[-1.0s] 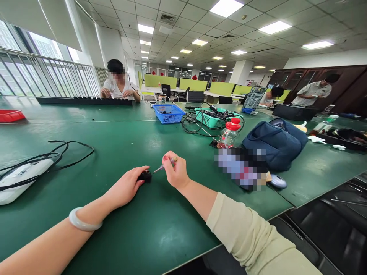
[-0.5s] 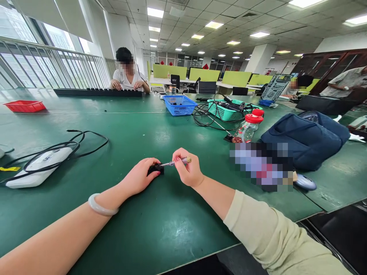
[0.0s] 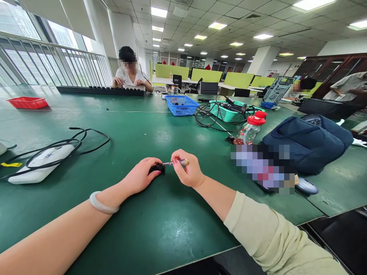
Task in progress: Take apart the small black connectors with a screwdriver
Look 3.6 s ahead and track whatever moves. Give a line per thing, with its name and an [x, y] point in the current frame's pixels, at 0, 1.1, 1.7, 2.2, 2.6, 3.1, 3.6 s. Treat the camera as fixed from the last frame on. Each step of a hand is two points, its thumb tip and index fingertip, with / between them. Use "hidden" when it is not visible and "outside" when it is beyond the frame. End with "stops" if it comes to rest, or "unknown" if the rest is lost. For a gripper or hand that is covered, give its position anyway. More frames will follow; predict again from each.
clear-handled screwdriver: [175, 163] [167, 173] [172, 164] [173, 161] [173, 163] [171, 168] [167, 170]
left hand: [160, 171]/[162, 166] [159, 171]/[162, 165] [161, 171]/[160, 161] [162, 170]/[160, 167] [162, 169]/[161, 166] [161, 167]/[161, 165] [160, 166]/[158, 157]
right hand: [175, 160]/[173, 164] [164, 173]/[165, 175] [168, 165]/[167, 166] [172, 159]/[175, 162] [170, 164]/[172, 166] [167, 170]/[169, 170] [163, 172]/[165, 173]

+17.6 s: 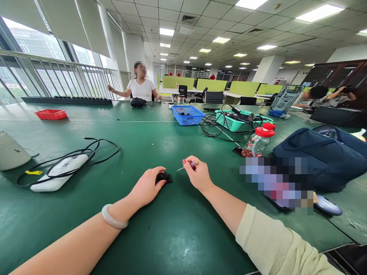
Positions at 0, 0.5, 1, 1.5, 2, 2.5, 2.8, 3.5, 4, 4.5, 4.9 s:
clear-handled screwdriver: [186, 167] [186, 167] [185, 180] [185, 173] [182, 169] [179, 168] [178, 168] [182, 176] [180, 185] [179, 185] [181, 182]
right hand: [183, 161]/[186, 169] [182, 164]/[184, 172] [178, 176]/[185, 186] [182, 166]/[184, 180] [178, 172]/[177, 172] [177, 172]/[173, 168] [178, 170]/[174, 169] [176, 177]/[178, 180] [173, 185]/[177, 189] [172, 188]/[177, 190] [175, 181]/[178, 187]

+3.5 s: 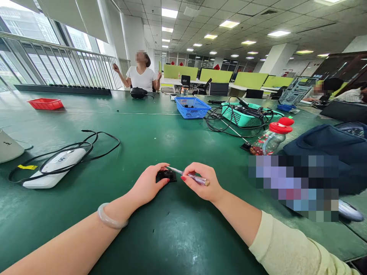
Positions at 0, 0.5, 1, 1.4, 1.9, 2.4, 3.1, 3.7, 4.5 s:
clear-handled screwdriver: [189, 176] [186, 186] [185, 186] [188, 183] [184, 188] [181, 190] [177, 186] [180, 184] [176, 181]
right hand: [183, 178]/[185, 180] [179, 185]/[183, 190] [178, 189]/[183, 191] [182, 182]/[185, 188] [176, 189]/[180, 192] [173, 189]/[177, 191] [171, 193]/[169, 186] [175, 186]/[173, 184] [185, 183]/[169, 181]

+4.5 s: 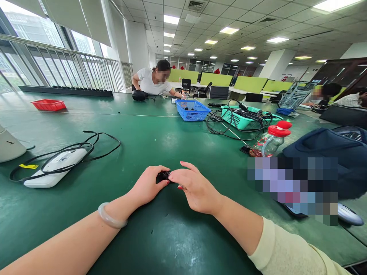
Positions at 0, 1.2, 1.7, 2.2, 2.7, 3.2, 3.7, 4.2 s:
clear-handled screwdriver: [175, 181] [177, 182] [172, 188] [171, 188] [171, 189] [185, 179] [184, 180] [181, 182]
right hand: [185, 183]/[168, 181] [175, 186]/[175, 186] [177, 195]/[166, 204] [176, 198]/[164, 205] [174, 200]/[164, 205] [185, 180]/[181, 179] [185, 182]/[179, 180] [182, 186]/[177, 186]

